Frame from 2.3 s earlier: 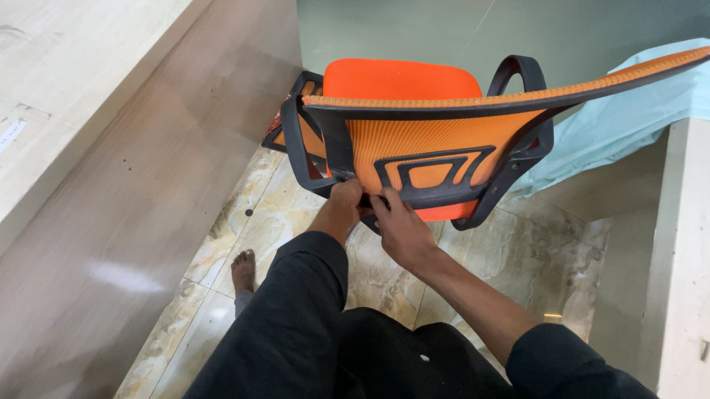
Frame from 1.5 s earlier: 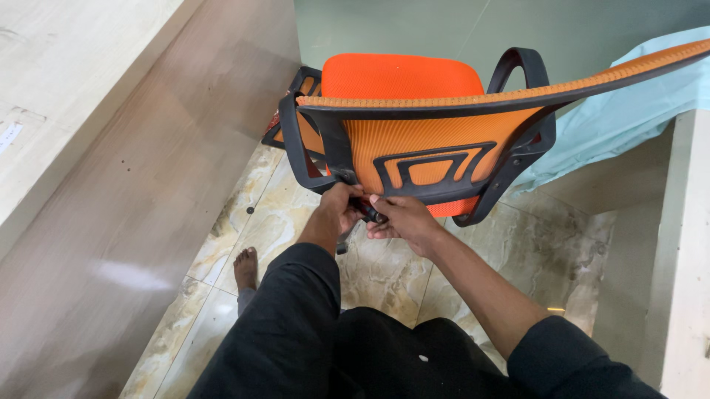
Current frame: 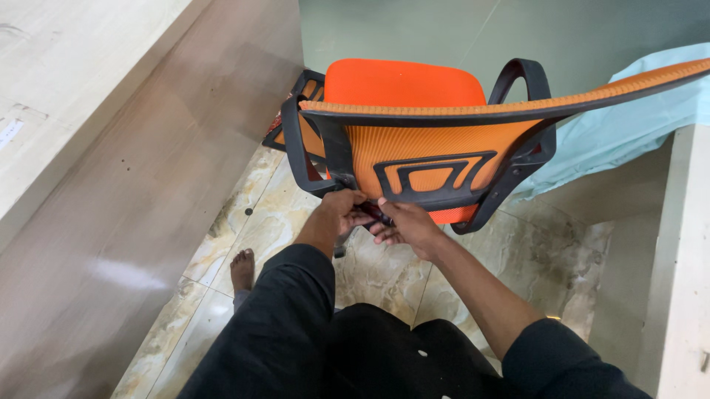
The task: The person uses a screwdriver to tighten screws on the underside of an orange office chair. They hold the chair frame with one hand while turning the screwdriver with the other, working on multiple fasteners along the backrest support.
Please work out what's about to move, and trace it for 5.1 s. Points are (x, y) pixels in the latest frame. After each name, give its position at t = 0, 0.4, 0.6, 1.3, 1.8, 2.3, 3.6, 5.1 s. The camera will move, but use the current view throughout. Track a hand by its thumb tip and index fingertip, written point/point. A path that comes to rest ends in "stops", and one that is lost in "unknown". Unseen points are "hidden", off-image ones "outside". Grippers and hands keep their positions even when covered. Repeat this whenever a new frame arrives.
dark red-handled screwdriver: (371, 209) (369, 205) (370, 206) (369, 210) (367, 210) (364, 213) (454, 225) (495, 258)
left hand: (362, 194)/(367, 195) (359, 191)/(365, 196) (364, 190)/(370, 195) (369, 195)/(365, 201) (366, 194)/(364, 202) (366, 195)/(366, 205) (372, 163)/(340, 156) (411, 204)/(411, 188)
right hand: (379, 201)/(372, 215) (377, 222)/(380, 197) (375, 206)/(371, 220) (373, 234)/(382, 211) (371, 231)/(379, 208) (370, 231)/(377, 205) (461, 238)/(455, 242) (492, 274)/(490, 278)

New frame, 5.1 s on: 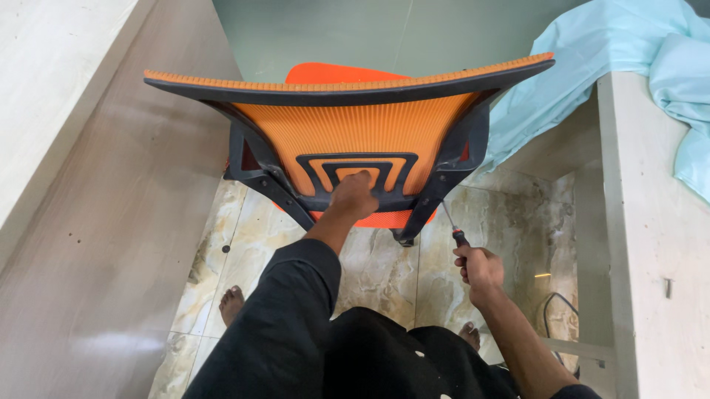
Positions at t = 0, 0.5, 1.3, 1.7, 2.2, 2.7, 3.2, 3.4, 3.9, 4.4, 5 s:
dark red-handled screwdriver: (458, 235) (434, 244) (436, 240) (436, 242) (437, 241) (434, 242) (431, 235) (431, 233) (436, 230) stops
left hand: (367, 201)/(366, 185) (397, 235)/(399, 235) (421, 162)/(434, 136) (434, 152)/(454, 119) (360, 203)/(379, 164) (372, 193)/(378, 152) (385, 179)/(385, 172) (388, 179)/(385, 177) (389, 173)/(388, 173) (389, 172)/(392, 177) (389, 171)/(389, 170)
right hand: (458, 251)/(458, 255) (435, 257)/(433, 267) (436, 251)/(433, 260) (434, 253)/(432, 261) (436, 252)/(433, 260) (433, 250)/(429, 253) (421, 238)/(422, 243) (421, 238)/(423, 244) (428, 238)/(431, 247) (432, 235)/(430, 241) (437, 227)/(428, 237)

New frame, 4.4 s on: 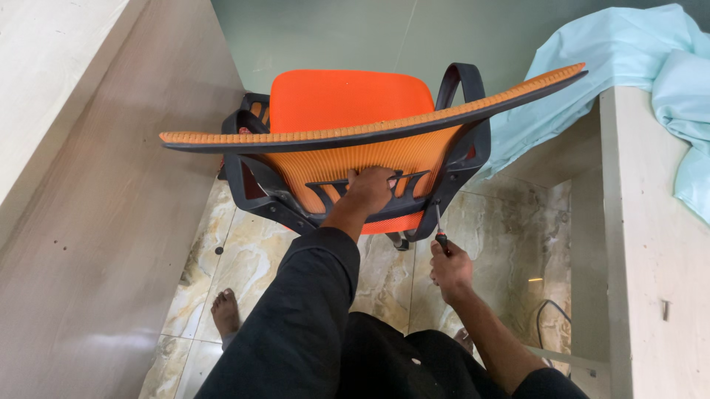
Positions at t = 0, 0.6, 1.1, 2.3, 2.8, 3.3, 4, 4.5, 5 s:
left hand: (392, 181)/(394, 185) (391, 180)/(391, 178) (379, 180)/(389, 170) (381, 187)/(384, 181) (379, 189)/(382, 185) (380, 189)/(383, 182) (381, 192)/(384, 183) (386, 187)/(387, 184) (389, 189)/(389, 170)
right hand: (435, 244)/(432, 250) (440, 236)/(430, 246) (453, 238)/(444, 243) (444, 249)/(453, 261) (436, 244)/(436, 259) (445, 238)/(429, 246) (439, 244)/(435, 249) (442, 245)/(436, 248) (436, 236)/(448, 245)

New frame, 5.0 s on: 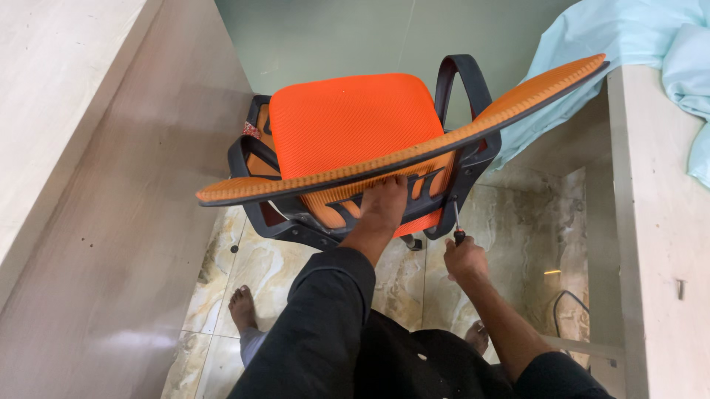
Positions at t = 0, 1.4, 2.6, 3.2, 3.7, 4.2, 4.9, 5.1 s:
left hand: (399, 193)/(399, 174) (394, 193)/(394, 181) (394, 194)/(394, 181) (395, 195)/(396, 184) (392, 196)/(392, 188) (388, 195)/(389, 189) (388, 198)/(389, 191) (390, 194)/(391, 184)
right hand: (447, 239)/(460, 248) (453, 235)/(441, 245) (454, 245)/(456, 259) (459, 245)/(460, 251) (460, 243)/(446, 251) (450, 245)/(447, 254) (455, 253)/(458, 258) (459, 245)/(449, 246)

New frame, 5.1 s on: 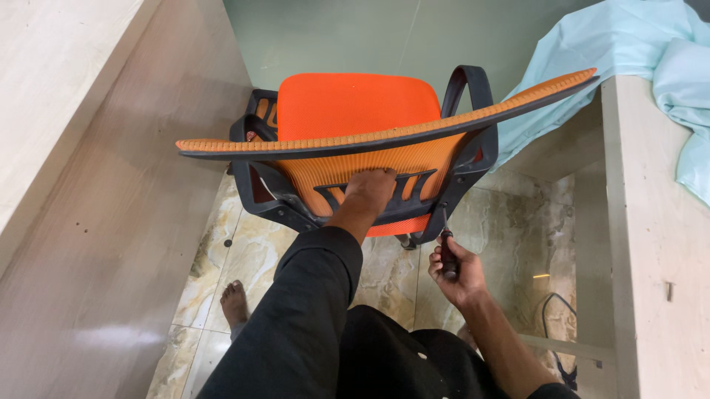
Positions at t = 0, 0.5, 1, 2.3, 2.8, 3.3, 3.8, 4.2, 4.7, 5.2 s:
dark red-handled screwdriver: (447, 237) (447, 234) (449, 239) (463, 237) (457, 236) (456, 241) (460, 239) (456, 242) stops
right hand: (452, 241)/(442, 243) (438, 245)/(444, 249) (448, 235)/(435, 245) (475, 245)/(463, 246) (451, 249)/(457, 255) (461, 242)/(452, 245) (471, 242)/(460, 241) (458, 249)/(453, 255) (454, 247)/(448, 249) (448, 252)/(453, 245)

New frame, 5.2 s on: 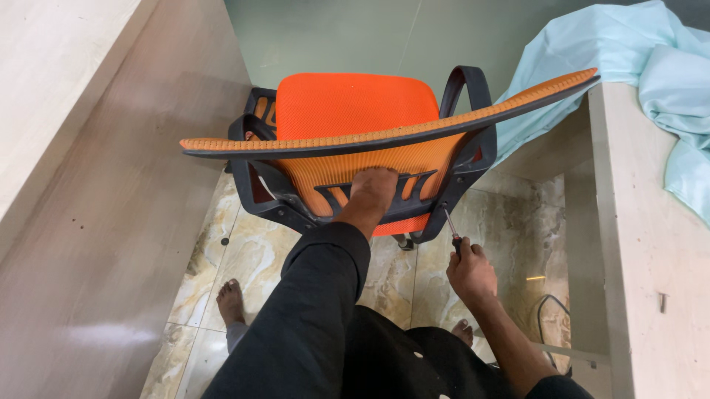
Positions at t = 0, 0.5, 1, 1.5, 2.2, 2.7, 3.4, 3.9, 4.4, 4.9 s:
right hand: (451, 250)/(456, 243) (452, 236)/(443, 241) (457, 243)/(450, 246) (445, 248)/(449, 254) (452, 246)/(454, 247) (459, 239)/(445, 248) (458, 233)/(442, 240) (473, 241)/(457, 240) (451, 243)/(449, 244) (459, 243)/(446, 245)

